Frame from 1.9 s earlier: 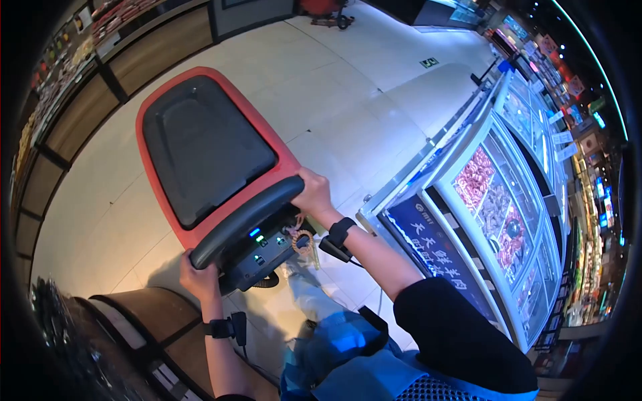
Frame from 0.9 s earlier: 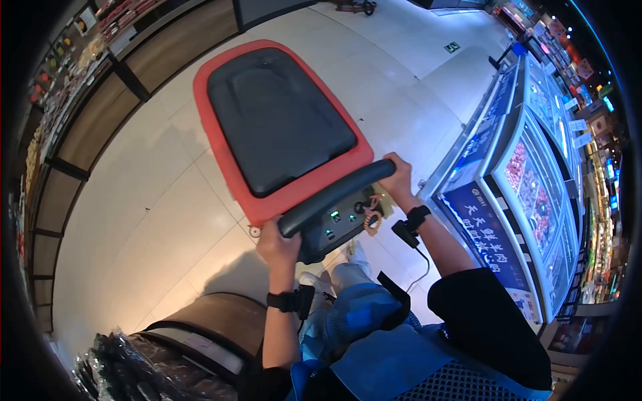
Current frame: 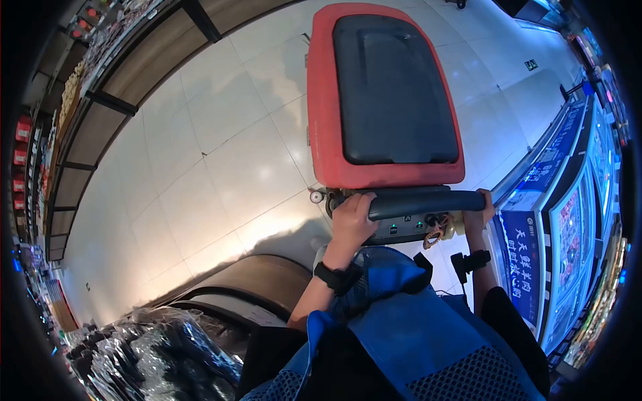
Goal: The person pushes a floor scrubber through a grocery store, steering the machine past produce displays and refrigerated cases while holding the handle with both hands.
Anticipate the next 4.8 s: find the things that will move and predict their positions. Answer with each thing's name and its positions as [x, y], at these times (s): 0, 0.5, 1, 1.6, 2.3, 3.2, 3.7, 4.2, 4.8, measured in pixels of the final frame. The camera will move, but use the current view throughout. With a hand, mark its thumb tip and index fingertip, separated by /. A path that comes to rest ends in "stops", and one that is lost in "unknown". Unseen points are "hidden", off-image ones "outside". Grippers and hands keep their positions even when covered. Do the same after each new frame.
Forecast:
red and black floor scrubber: [391, 115] [345, 88] [336, 55] [334, 18] outside outside outside outside outside
left hand: [377, 213]/[377, 196] [317, 168]/[317, 147] [294, 115]/[297, 93] [282, 54]/[287, 36] outside outside outside outside outside
right hand: [468, 198]/[477, 193] [431, 179]/[445, 176] [405, 145]/[420, 142] [372, 93]/[383, 92] [363, 26]/[369, 24] outside outside outside [511, 10]/[515, 11]

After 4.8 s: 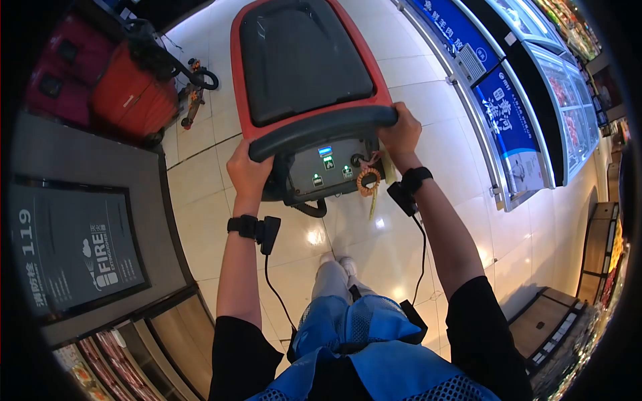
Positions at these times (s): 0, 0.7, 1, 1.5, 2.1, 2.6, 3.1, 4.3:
red and black floor scrubber: [309, 85] outside outside outside outside outside outside outside
left hand: [272, 151]/[259, 140] [261, 11]/[253, 7] outside outside outside outside outside outside
right hand: [384, 118]/[393, 110] outside outside outside outside outside outside outside

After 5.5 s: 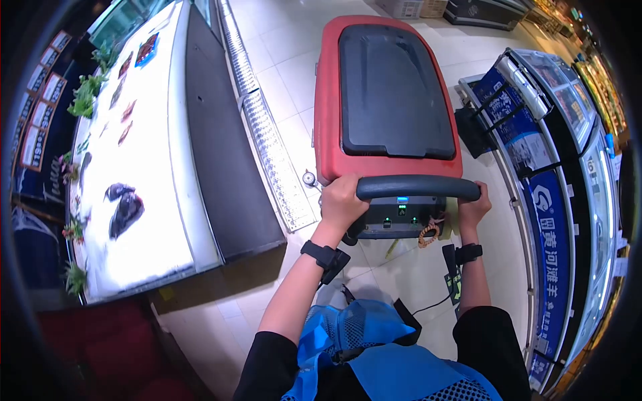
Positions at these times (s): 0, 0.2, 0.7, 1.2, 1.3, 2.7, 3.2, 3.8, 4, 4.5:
red and black floor scrubber: [391, 117] [379, 85] [358, 30] [354, 2] outside outside outside outside outside outside
left hand: [366, 190]/[364, 178] [353, 149]/[349, 137] [320, 70]/[319, 61] [313, 29]/[315, 19] [313, 25]/[316, 13] outside outside outside outside outside
right hand: [468, 189]/[476, 182] [455, 160]/[464, 153] [413, 92]/[423, 88] [391, 47]/[399, 45] [387, 40]/[394, 37] outside outside unknown

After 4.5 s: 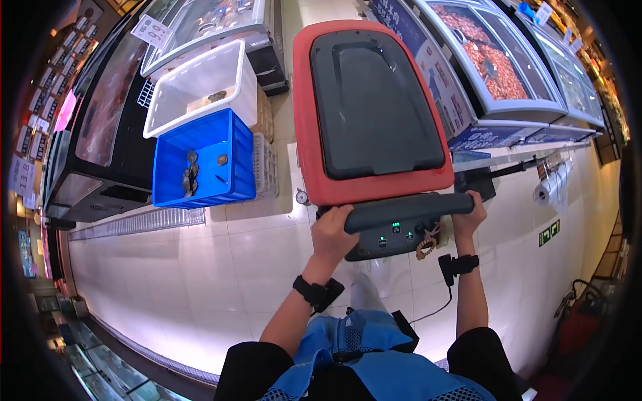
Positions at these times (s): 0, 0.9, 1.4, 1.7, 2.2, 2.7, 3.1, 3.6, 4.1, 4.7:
red and black floor scrubber: [377, 130] [335, 28] [336, 1] outside outside outside outside outside outside outside
left hand: [356, 222]/[354, 208] [338, 58]/[333, 47] [346, 21]/[342, 13] [338, 10]/[334, 0] [334, 3]/outside [335, 2]/outside [334, 2]/outside [329, 9]/[324, 2] [328, 1]/outside outside
right hand: [458, 199]/[469, 193] [421, 58]/[427, 51] [411, 21]/[415, 15] [401, 9]/[405, 4] [393, 2]/[395, 0] [391, 2]/[394, 1] [388, 2]/[392, 1] [395, 5]/[398, 1] outside outside

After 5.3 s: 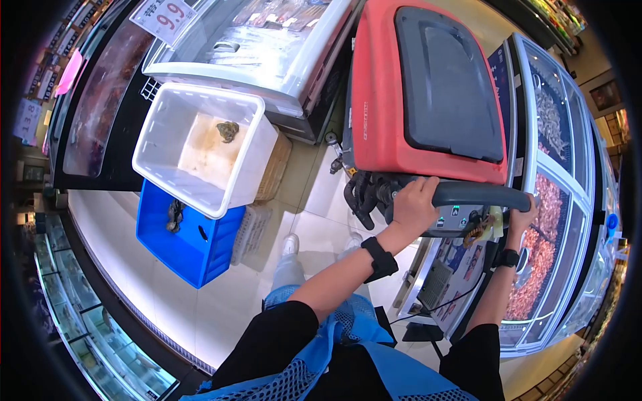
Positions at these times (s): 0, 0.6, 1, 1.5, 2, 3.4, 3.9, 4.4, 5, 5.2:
red and black floor scrubber: [437, 110] [421, 112] [440, 144] [448, 199] [426, 254] [352, 362] [341, 333] [338, 296] [366, 246] [371, 218]
left hand: [438, 204]/[438, 180] [412, 196]/[412, 176] [411, 196]/[408, 179] [400, 230]/[396, 215] [375, 279]/[370, 269] [307, 373]/[305, 368] [287, 379]/[285, 375] [279, 369]/[277, 367] [304, 338]/[305, 329] [310, 319]/[310, 307]
right hand: [519, 199]/[525, 192] [506, 202]/[511, 196] [503, 204]/[509, 200] [493, 236]/[501, 229] [471, 282]/[480, 279] [395, 381]/[403, 381] [379, 392]/[386, 395] [383, 392]/[384, 390] [417, 356]/[424, 354] [426, 342]/[434, 338]

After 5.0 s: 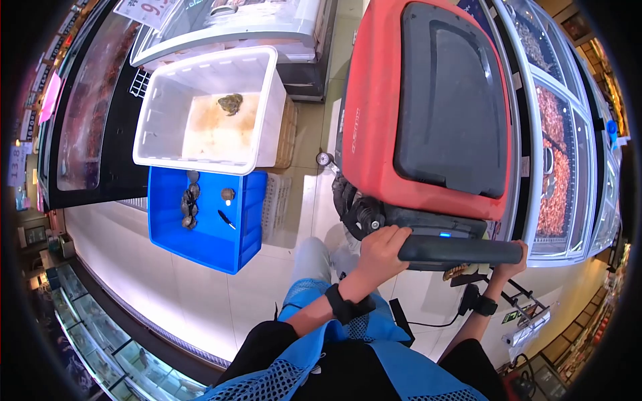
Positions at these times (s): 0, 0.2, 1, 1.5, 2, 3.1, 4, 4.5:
red and black floor scrubber: [436, 125] [432, 99] [441, 28] outside outside outside outside outside
left hand: [407, 254]/[412, 232] [411, 221]/[413, 196] [438, 98]/[437, 75] [433, 41]/[429, 26] outside outside outside outside
right hand: [513, 247]/[518, 240] [516, 225]/[522, 218] [526, 120]/[533, 116] [518, 76]/[523, 72] [502, 32]/[507, 29] outside outside outside

